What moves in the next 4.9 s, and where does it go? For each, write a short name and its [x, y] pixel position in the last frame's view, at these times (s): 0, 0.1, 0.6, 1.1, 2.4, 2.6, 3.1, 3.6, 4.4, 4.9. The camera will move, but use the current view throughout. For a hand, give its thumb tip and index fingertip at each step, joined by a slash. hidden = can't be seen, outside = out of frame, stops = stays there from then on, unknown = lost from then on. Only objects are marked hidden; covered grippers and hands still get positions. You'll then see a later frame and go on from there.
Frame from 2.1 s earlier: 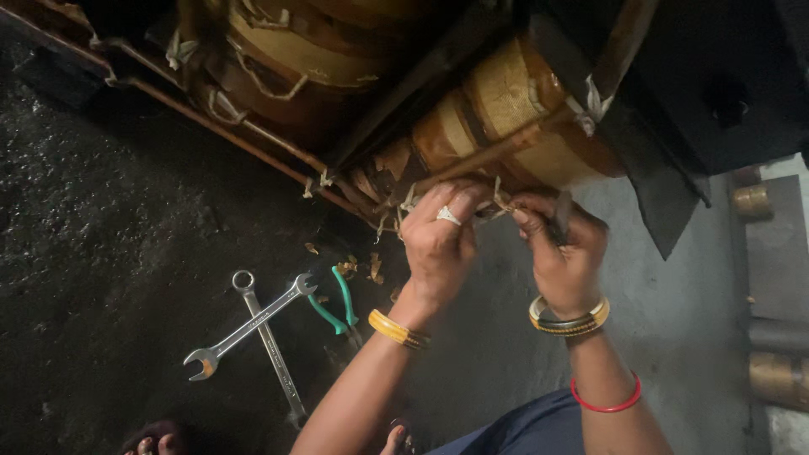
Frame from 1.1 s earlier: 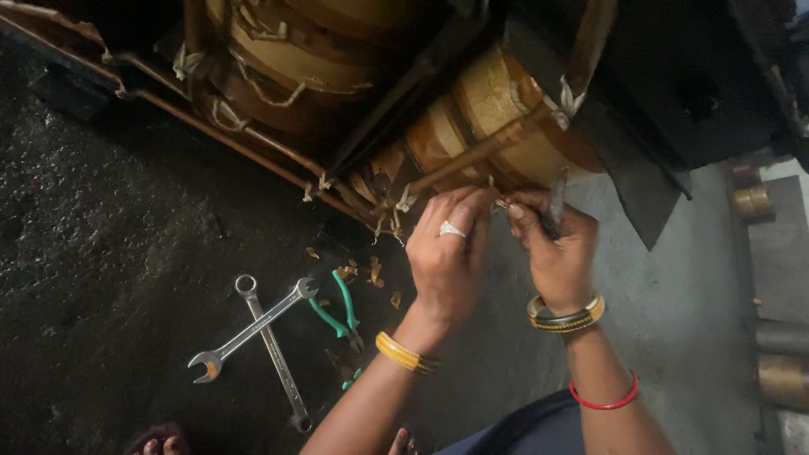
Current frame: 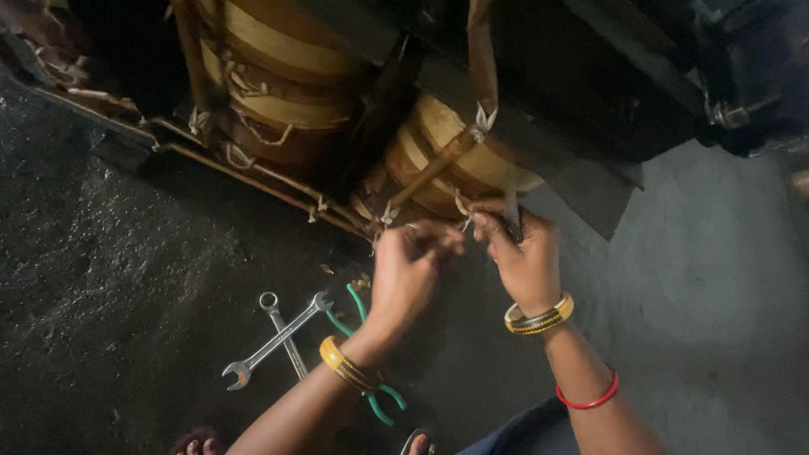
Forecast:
small knife with dark handle: [512, 217] [506, 213] [505, 223] [500, 233] [426, 336] [435, 314] stops
green-handled needle-nose pliers: [374, 393] [374, 393] [374, 393] [374, 393] [374, 393] [372, 393] [424, 372] [444, 286] [449, 281] [476, 290]
left hand: [447, 242]/[459, 237] [435, 236]/[450, 219] [452, 232]/[450, 229] [446, 222]/[458, 232] [457, 223]/[464, 216] [461, 218]/[473, 211] [465, 211]/[485, 210] [477, 216]/[493, 213] [473, 213]/[494, 210] [476, 226]/[487, 211]
right hand: [477, 215]/[472, 209] [476, 217]/[470, 209] [470, 220]/[464, 214] [471, 221]/[463, 209] [424, 362]/[434, 335] [361, 408]/[384, 370] [427, 379]/[421, 386] [450, 287]/[420, 292] [460, 277]/[432, 295] [457, 285]/[458, 311]

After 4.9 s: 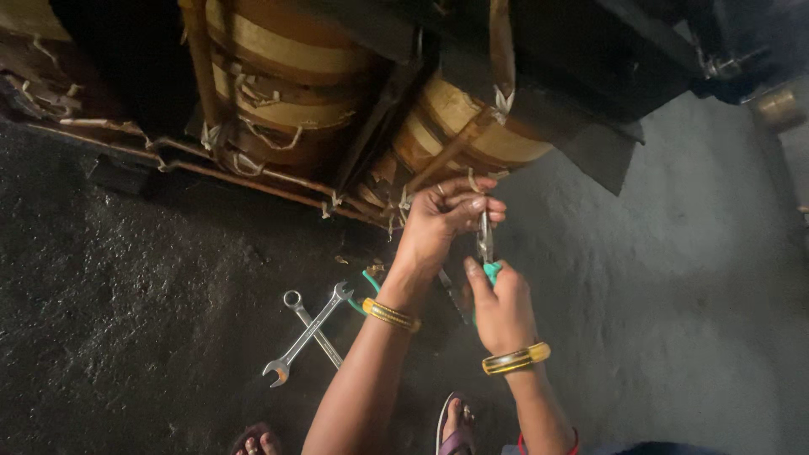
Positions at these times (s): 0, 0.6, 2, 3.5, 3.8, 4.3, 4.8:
green-handled needle-nose pliers: [489, 264] [480, 273] [466, 262] [461, 266] [456, 273] [463, 268] [455, 275]
right hand: [467, 261]/[470, 285] [492, 287]/[469, 272] [460, 283]/[450, 259] [486, 284]/[455, 286] [487, 282]/[474, 271] [465, 285]/[450, 284] [483, 277]/[469, 270]

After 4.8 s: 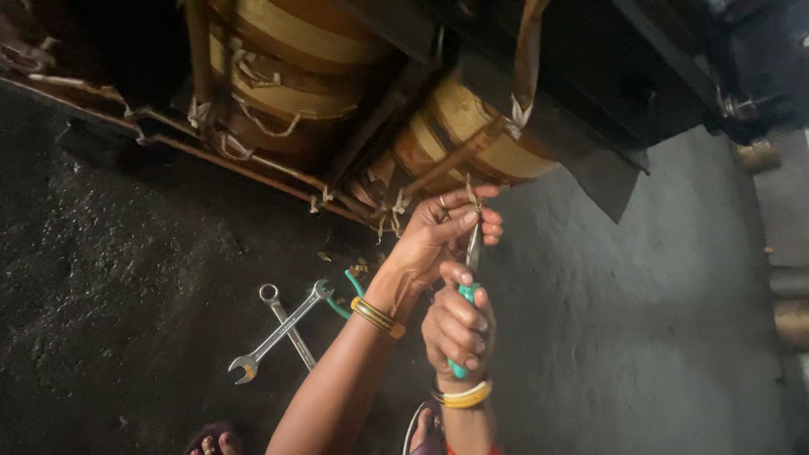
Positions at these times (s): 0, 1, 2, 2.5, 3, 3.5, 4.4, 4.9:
green-handled needle-nose pliers: [468, 288] [462, 293] [450, 280] [453, 279] [459, 278] [490, 284] [466, 282] [472, 285]
right hand: [482, 290]/[469, 281] [461, 297]/[427, 286] [462, 284]/[429, 291] [467, 275]/[433, 292] [466, 269]/[438, 290] [471, 285]/[462, 292] [465, 276]/[446, 293] [485, 300]/[457, 299]

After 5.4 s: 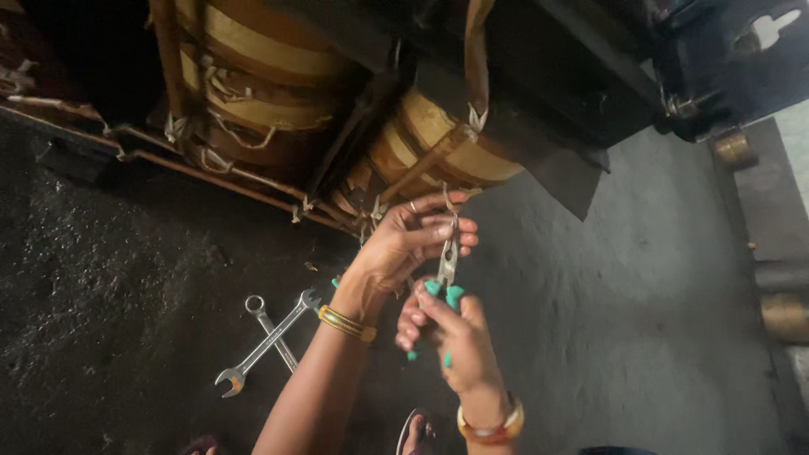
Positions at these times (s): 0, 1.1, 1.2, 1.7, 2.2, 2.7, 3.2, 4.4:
green-handled needle-nose pliers: [444, 289] [420, 319] [406, 331] [386, 356] [386, 356] [386, 356] [386, 356] [457, 297]
thin paper-wrapped coil lead wire: [451, 206] [430, 192] [428, 189] [423, 188] [417, 208] [416, 222] [426, 225] [450, 208]
left hand: [450, 230]/[463, 198] [436, 200]/[444, 188] [432, 199]/[441, 185] [421, 198]/[430, 192] [415, 218]/[412, 212] [415, 246]/[417, 234] [418, 236]/[425, 228] [455, 217]/[455, 208]
right hand: [425, 298]/[416, 301] [404, 314]/[414, 315] [406, 294]/[419, 284] [449, 211]/[438, 189] [440, 232]/[436, 219] [440, 245]/[425, 220] [378, 351]/[384, 319] [449, 313]/[432, 315]

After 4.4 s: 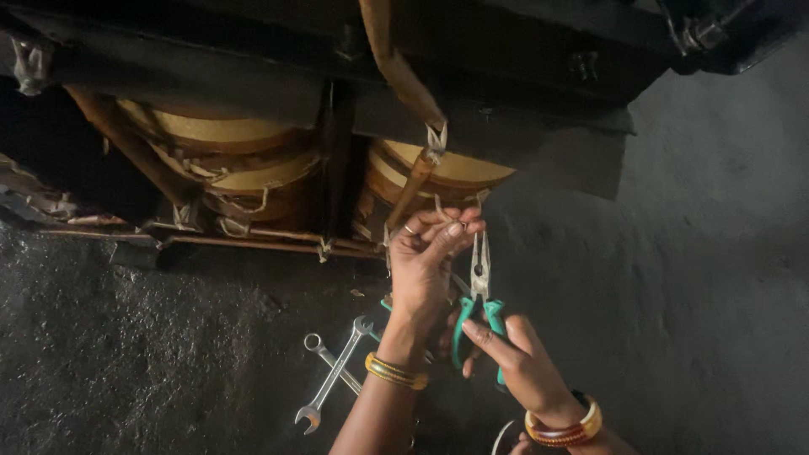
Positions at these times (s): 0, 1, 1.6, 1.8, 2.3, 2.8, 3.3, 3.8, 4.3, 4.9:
green-handled needle-nose pliers: [479, 305] [471, 301] [472, 301] [477, 303] [492, 304] [471, 314] [473, 313] [497, 313] [473, 312] [475, 315]
right hand: [472, 324]/[458, 328] [459, 317]/[446, 333] [462, 314]/[452, 331] [469, 314]/[460, 333] [482, 317]/[495, 311] [467, 335]/[439, 340] [473, 331]/[443, 342] [472, 332]/[483, 333] [471, 332]/[447, 342] [480, 329]/[457, 347]

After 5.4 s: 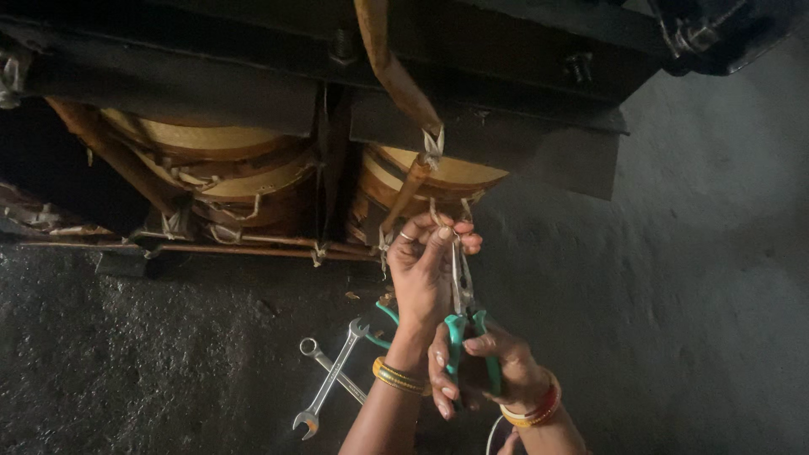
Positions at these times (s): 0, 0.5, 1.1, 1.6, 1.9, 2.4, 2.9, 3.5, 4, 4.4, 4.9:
green-handled needle-nose pliers: [464, 318] [464, 317] [468, 318] [471, 314] [462, 316] [462, 320] [473, 314] [467, 317] [468, 315] [517, 298] [556, 287]
right hand: [474, 336]/[449, 361] [476, 324]/[452, 361] [470, 318]/[453, 357] [466, 327]/[448, 347] [466, 330]/[441, 353] [466, 322]/[447, 357] [465, 322]/[448, 340] [464, 326]/[443, 350] [464, 324]/[453, 345] [525, 310]/[547, 310] [571, 289]/[587, 291]

